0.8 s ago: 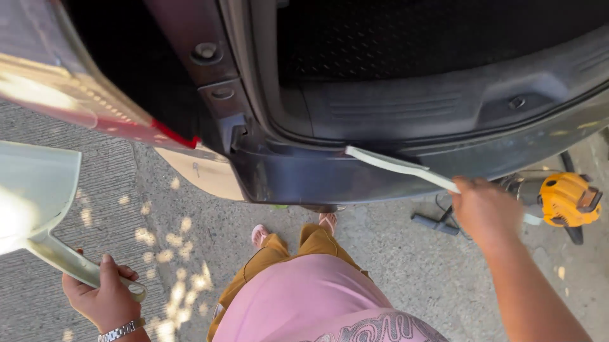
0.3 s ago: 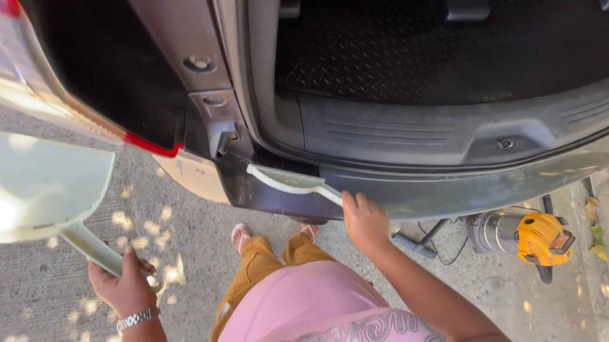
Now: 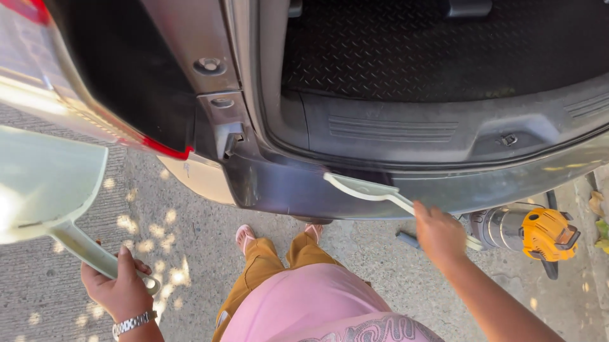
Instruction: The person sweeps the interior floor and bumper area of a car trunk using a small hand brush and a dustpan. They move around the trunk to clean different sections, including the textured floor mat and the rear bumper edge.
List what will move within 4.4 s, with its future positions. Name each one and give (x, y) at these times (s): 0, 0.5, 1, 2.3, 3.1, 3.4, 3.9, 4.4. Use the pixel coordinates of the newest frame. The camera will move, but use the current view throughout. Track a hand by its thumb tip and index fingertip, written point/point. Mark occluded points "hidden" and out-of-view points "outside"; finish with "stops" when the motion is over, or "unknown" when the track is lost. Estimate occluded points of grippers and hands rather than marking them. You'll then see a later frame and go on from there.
pale green dustpan: (46, 195) (28, 202) (38, 183) (26, 203) (31, 193) (28, 190) (29, 169) (4, 195)
pale green hand brush: (385, 193) (358, 191) (379, 202) (416, 197) (403, 187) (530, 206) (348, 174) (352, 165)
left hand: (123, 249)/(100, 245) (94, 255)/(73, 252) (113, 246)/(96, 241) (109, 264)/(93, 268) (108, 255)/(89, 251) (98, 252)/(80, 250) (95, 239)/(76, 237) (77, 266)/(59, 261)
right hand: (423, 215)/(417, 205) (403, 222)/(399, 208) (414, 223)/(424, 224) (447, 217)/(466, 225) (428, 223)/(436, 227) (516, 249)/(520, 256) (368, 224)/(371, 230) (366, 211)/(374, 220)

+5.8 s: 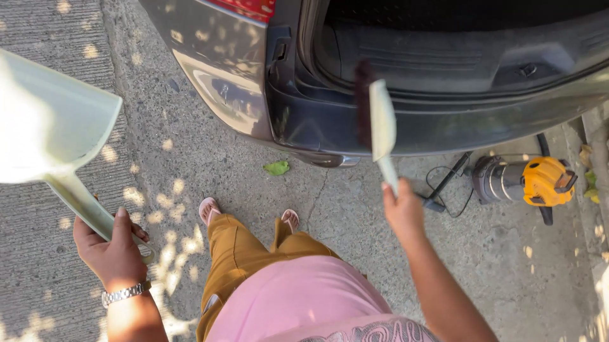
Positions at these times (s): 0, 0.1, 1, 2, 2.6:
pale green dustpan: (46, 133) (41, 117) outside outside outside
pale green hand brush: (381, 141) (400, 127) (336, 161) (149, 61) outside
left hand: (121, 210)/(101, 203) (111, 202)/(93, 194) (11, 167)/(1, 156) outside outside
right hand: (385, 186)/(392, 192) (395, 176)/(406, 181) (322, 210)/(332, 214) (160, 115)/(170, 107) outside

